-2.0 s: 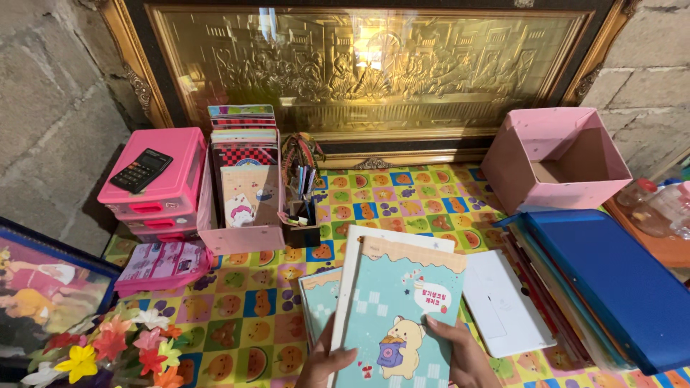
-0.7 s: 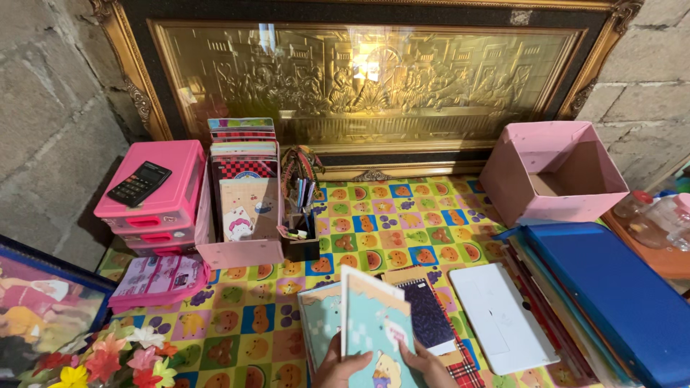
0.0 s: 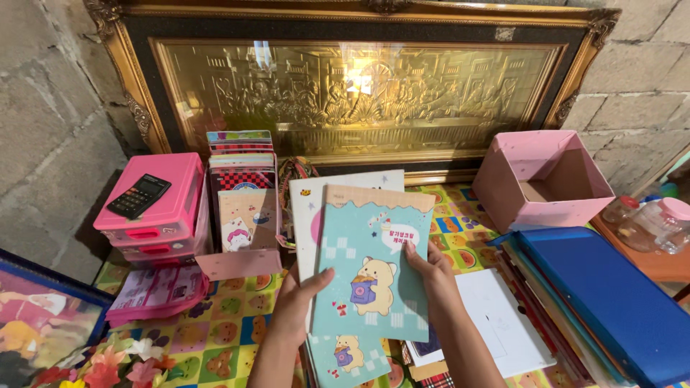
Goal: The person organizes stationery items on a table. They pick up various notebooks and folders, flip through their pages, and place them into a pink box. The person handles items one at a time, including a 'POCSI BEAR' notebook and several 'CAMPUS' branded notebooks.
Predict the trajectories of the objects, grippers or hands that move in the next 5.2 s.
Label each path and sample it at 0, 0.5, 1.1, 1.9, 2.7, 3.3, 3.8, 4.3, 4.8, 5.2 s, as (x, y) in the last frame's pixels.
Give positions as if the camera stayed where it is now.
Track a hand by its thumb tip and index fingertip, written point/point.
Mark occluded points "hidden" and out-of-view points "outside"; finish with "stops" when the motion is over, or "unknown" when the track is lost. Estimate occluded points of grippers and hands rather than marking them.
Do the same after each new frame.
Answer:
teal bear notebook bunched with white Pocsi Bear notebook: (369, 262) (353, 251) (266, 229) (279, 247) (271, 237) (247, 204) (256, 232) (255, 229) (249, 226) (249, 226)
left hand: (330, 273)/(330, 252) (308, 260)/(308, 241) (234, 267)/(230, 248) (246, 269)/(234, 247) (234, 246)/(230, 242) (217, 205)/(214, 196) (238, 219)/(226, 207) (245, 222)/(240, 211) (252, 243)/(253, 235) (317, 351)/(311, 343)
right hand: (408, 245)/(402, 237) (394, 232)/(392, 221) (287, 285)/(264, 252) (287, 233)/(323, 182) (294, 217)/(301, 207) (277, 198)/(281, 197) (286, 221)/(289, 208) (281, 226)/(282, 210) (308, 255)/(309, 246) (379, 340)/(390, 329)

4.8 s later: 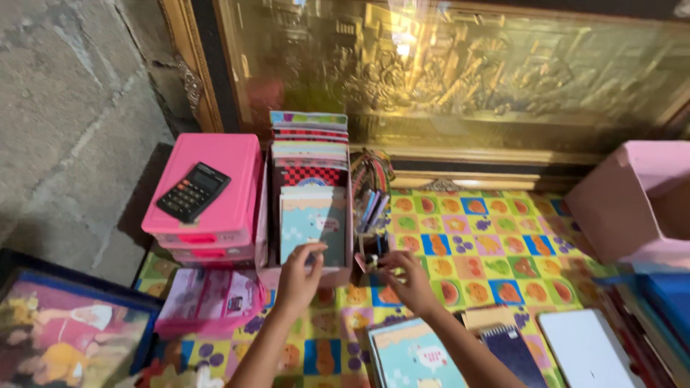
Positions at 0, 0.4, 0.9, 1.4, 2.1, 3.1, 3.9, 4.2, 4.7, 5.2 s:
teal bear notebook bunched with light blue notebooks: (418, 364) (418, 364) (412, 374) (407, 371) (413, 373) (478, 328) (579, 310) (558, 322) (464, 316) (441, 334)
left hand: (321, 258)/(321, 248) (381, 378)/(370, 364) outside/(382, 385) outside/(365, 377) (387, 386)/(376, 387) (459, 353)/(439, 318) (559, 356)/(532, 296) (536, 359)/(496, 294) (450, 359)/(418, 313) (415, 374)/(383, 317)
right hand: (383, 275)/(383, 262) (452, 372)/(462, 358) outside/(449, 386) outside/(449, 379) outside/(457, 372) (527, 360)/(519, 343) (648, 346)/(600, 315) (636, 351)/(633, 307) outside/(540, 366) (480, 370)/(526, 324)

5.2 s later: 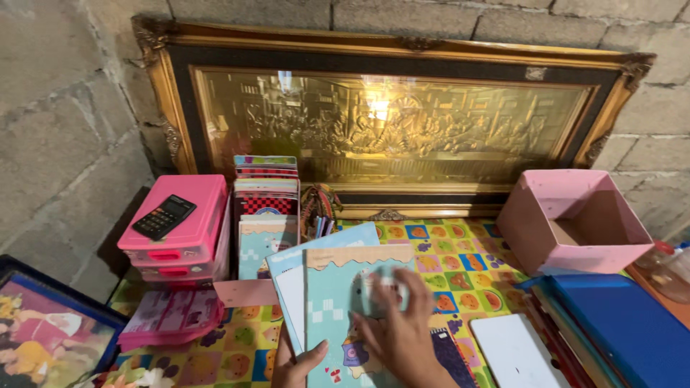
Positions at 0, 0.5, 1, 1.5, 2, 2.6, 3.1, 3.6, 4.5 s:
teal bear notebook bunched with light blue notebooks: (354, 318) (338, 327) (323, 328) (292, 322) (275, 239) (276, 259) (273, 255) (278, 263) (267, 251)
left hand: (323, 343)/(306, 304) (305, 345)/(301, 324) (295, 345)/(287, 320) (265, 332)/(264, 337) (248, 241)/(235, 236) (257, 262)/(244, 247) (262, 260)/(246, 240) (256, 278)/(250, 271) (284, 321)/(275, 311)
right hand: (359, 323)/(378, 278) (362, 318)/(363, 313) (339, 313)/(350, 303) (320, 317)/(330, 303) (318, 248)/(318, 238) (307, 260)/(308, 241) (288, 251)/(286, 226) (278, 255)/(288, 231) (312, 280)/(309, 274)

